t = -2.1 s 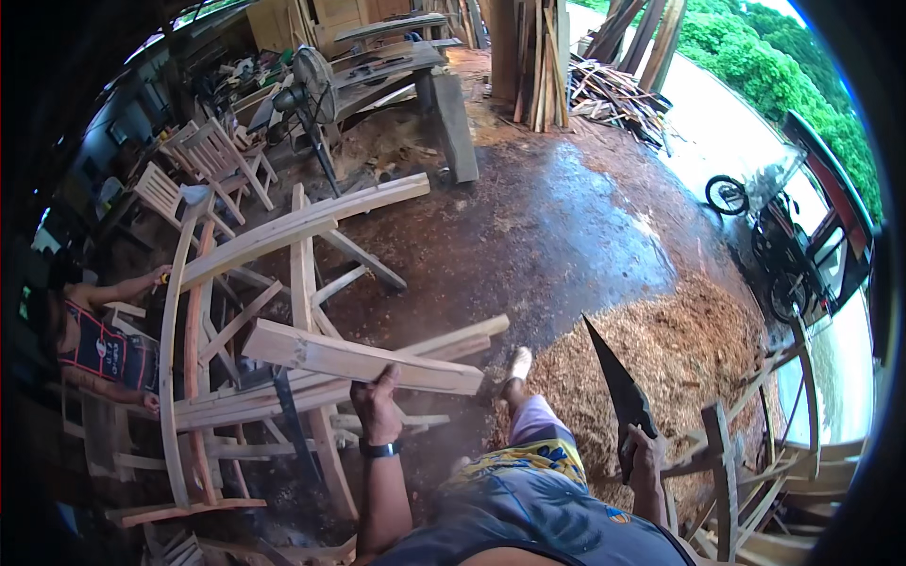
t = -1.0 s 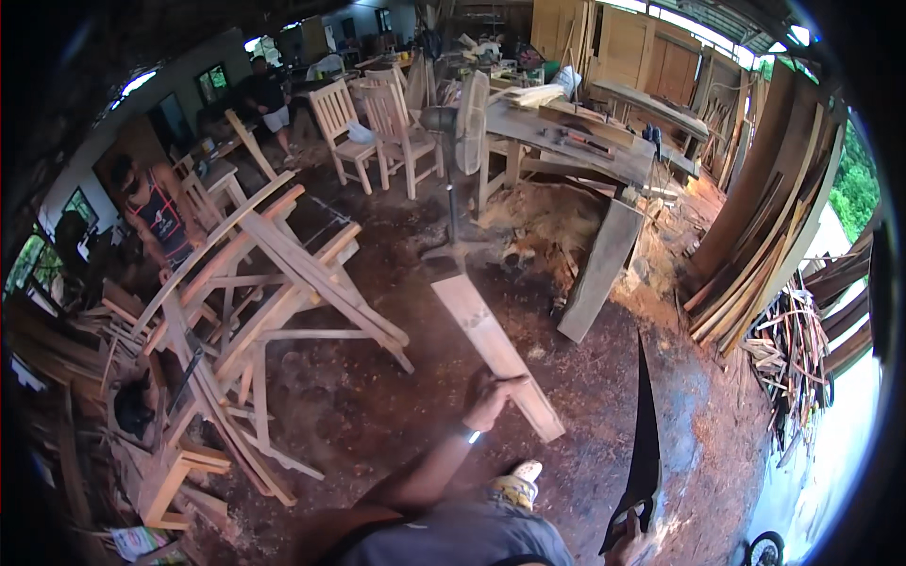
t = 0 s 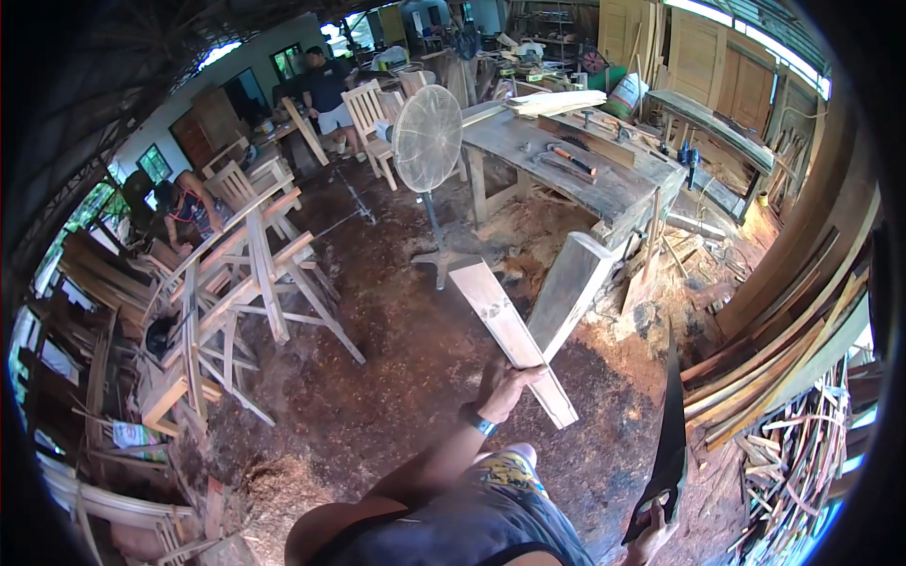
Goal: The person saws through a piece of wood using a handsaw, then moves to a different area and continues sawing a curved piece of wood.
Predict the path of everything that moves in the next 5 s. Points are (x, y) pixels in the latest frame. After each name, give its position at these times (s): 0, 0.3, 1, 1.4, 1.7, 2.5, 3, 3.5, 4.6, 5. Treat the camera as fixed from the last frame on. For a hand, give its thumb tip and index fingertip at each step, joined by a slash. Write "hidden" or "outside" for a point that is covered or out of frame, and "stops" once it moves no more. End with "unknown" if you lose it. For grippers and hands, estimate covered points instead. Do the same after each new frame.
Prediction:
handsaw: (670, 439) (714, 335) (722, 239) (731, 209) (728, 204) (691, 183) (679, 179) (680, 177) (683, 176) (701, 152)
wooden plank: (514, 342) (548, 306) (620, 196) (636, 182) (646, 152) (616, 142) (614, 162) (614, 176) (624, 174) (643, 149)
left hand: (545, 369)/(541, 354) (577, 327)/(569, 313) (644, 211)/(640, 207) (654, 192)/(642, 186) (662, 163)/(649, 157) (625, 145)/(620, 145) (617, 157)/(613, 159) (615, 168)/(610, 172) (627, 180)/(626, 169) (651, 154)/(646, 144)
right hand: (658, 497)/(653, 507) (709, 424)/(713, 413) (741, 294)/(738, 294) (757, 254)/(751, 253) (759, 240)/(752, 240) (721, 210)/(715, 204) (710, 203)/(704, 197) (713, 198)/(710, 199) (714, 197)/(711, 200) (724, 175)/(722, 181)

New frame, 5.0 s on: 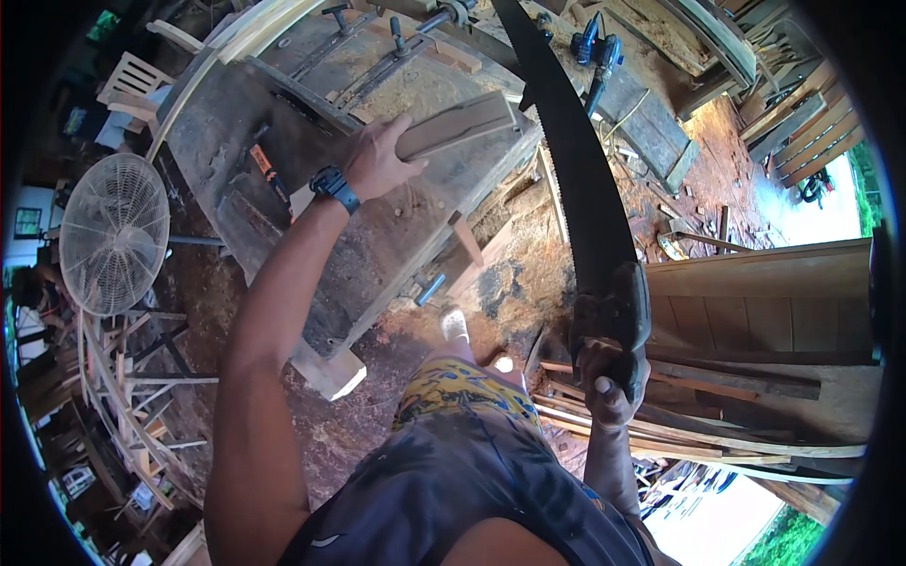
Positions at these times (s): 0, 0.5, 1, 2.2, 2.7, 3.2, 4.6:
handsaw: (587, 191) (514, 209) (489, 221) (496, 234) (495, 245) (479, 244) (462, 248)
wooden plank: (396, 147) (346, 177) (349, 205) (349, 236) stops
left hand: (422, 155)/(409, 120) (381, 166)/(351, 136) (380, 191)/(350, 167) (372, 194)/(352, 192) (373, 197)/(352, 197) (376, 196)/(349, 195) (351, 199)/(345, 200)
right hand: (601, 379)/(599, 356) (563, 384)/(568, 342) (558, 369)/(565, 340) (594, 284)/(578, 248) (573, 295)/(563, 266) (554, 292)/(543, 263) (531, 294)/(523, 267)

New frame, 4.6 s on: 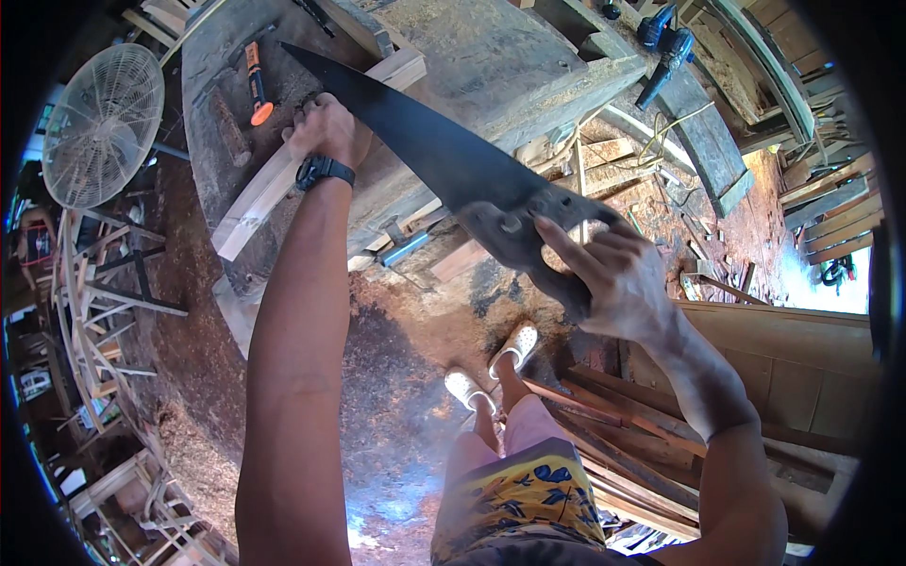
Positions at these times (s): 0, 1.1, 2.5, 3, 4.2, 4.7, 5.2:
handsaw: (450, 163) (426, 140) (410, 138) (385, 116) (493, 122) (497, 109) (505, 113)
wooden plank: (311, 144) (312, 139) (313, 144) (312, 143) (316, 157) (326, 166) (318, 164)
left hand: (329, 102)/(324, 105) (350, 107)/(329, 103) (355, 111)/(330, 104) (352, 105)/(334, 100) (371, 105)/(327, 116) (378, 110)/(324, 129) (366, 86)/(316, 112)
right hand: (544, 267)/(542, 215) (519, 234)/(509, 185) (481, 225)/(478, 175) (465, 203)/(446, 137) (592, 243)/(582, 181) (596, 210)/(578, 152) (595, 213)/(572, 148)

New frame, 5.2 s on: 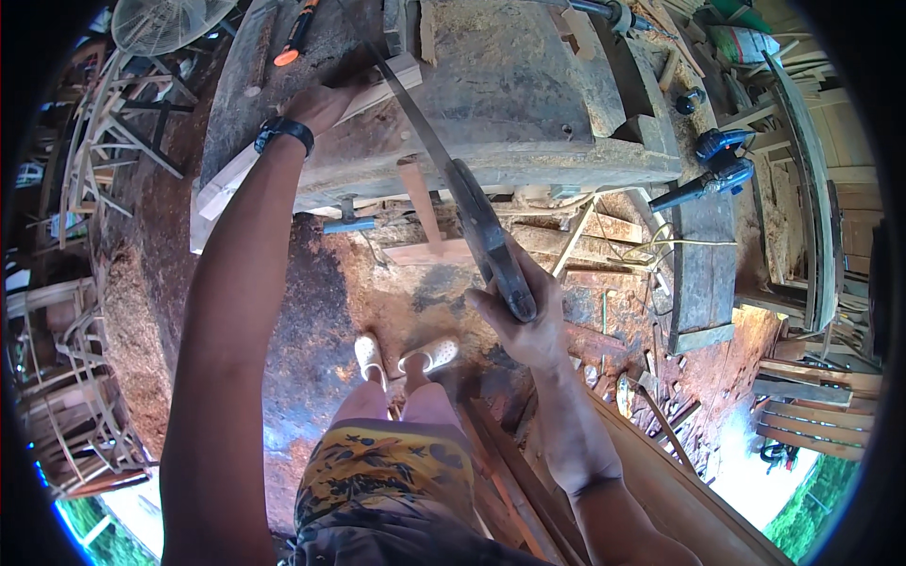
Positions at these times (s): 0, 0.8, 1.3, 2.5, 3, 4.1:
handsaw: (442, 158) (439, 156) (457, 197) (457, 200) (468, 220) (459, 220)
right hand: (477, 289)/(494, 218) (482, 278)/(499, 215) (504, 323)/(510, 260) (498, 322)/(506, 259) (517, 363)/(525, 310) (510, 357)/(526, 299)

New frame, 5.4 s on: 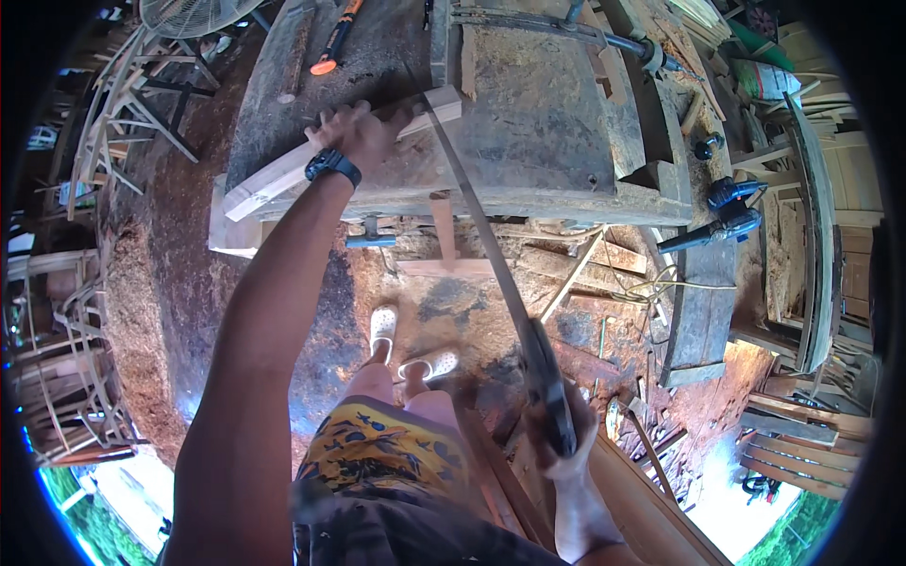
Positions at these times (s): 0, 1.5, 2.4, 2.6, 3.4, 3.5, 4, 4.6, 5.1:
handsaw: (493, 255) (473, 153) (462, 226) (444, 218) (439, 205) (439, 203) (436, 201) stops
wooden plank: (340, 147) (340, 153) (335, 161) (338, 173) (334, 176) (334, 174) (332, 169) (330, 157) (336, 158)
left hand: (407, 114)/(365, 99) (387, 138)/(370, 109) (417, 156)/(402, 125) (417, 174)/(398, 135) (414, 156)/(395, 126) (412, 152)/(395, 127) (409, 146)/(394, 132) (409, 119)/(404, 109) (414, 104)/(418, 92)
right hand: (538, 407)/(554, 355) (508, 337)/(536, 271) (456, 436)/(485, 396) (445, 406)/(462, 385) (434, 362)/(467, 317) (433, 361)/(464, 317) (432, 358)/(466, 305) (431, 334)/(464, 275) (427, 323)/(458, 270)

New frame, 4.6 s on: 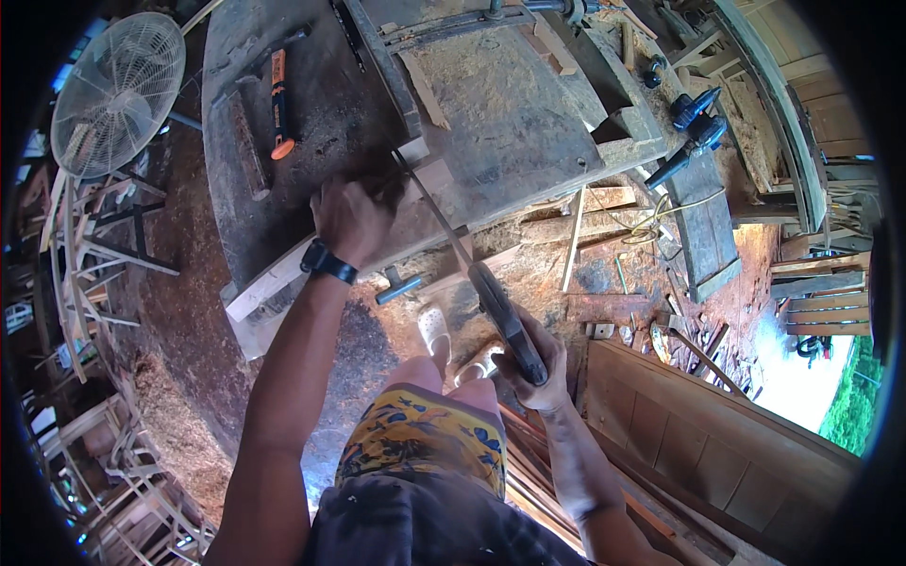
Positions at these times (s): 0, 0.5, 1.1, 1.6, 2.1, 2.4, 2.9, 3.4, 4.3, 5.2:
handsaw: (456, 243) (454, 240) (436, 189) (437, 190) (439, 196) (464, 244) (434, 169) (506, 230) (487, 250) (485, 276)
wooden plank: (337, 238) (339, 233) (336, 212) (328, 202) (321, 197) (321, 190) (324, 200) (341, 219) stops
small wood block: (412, 150) (411, 153) (320, 150) stops
left hand: (400, 174)/(387, 164) (389, 153)/(387, 138) (385, 187)/(366, 170) (379, 144)/(361, 152) (384, 137)/(350, 136) (351, 139)/(362, 128) (388, 140)/(360, 138) (411, 186)/(377, 161) stops
right hand: (506, 359)/(513, 298) (499, 351)/(506, 297) (490, 319)/(496, 261) (486, 299)/(491, 246) (483, 296)/(490, 246) (524, 371)/(528, 322) (486, 297)/(489, 261) (552, 378)/(562, 331) (539, 377)/(548, 328) (525, 381)/(534, 340)

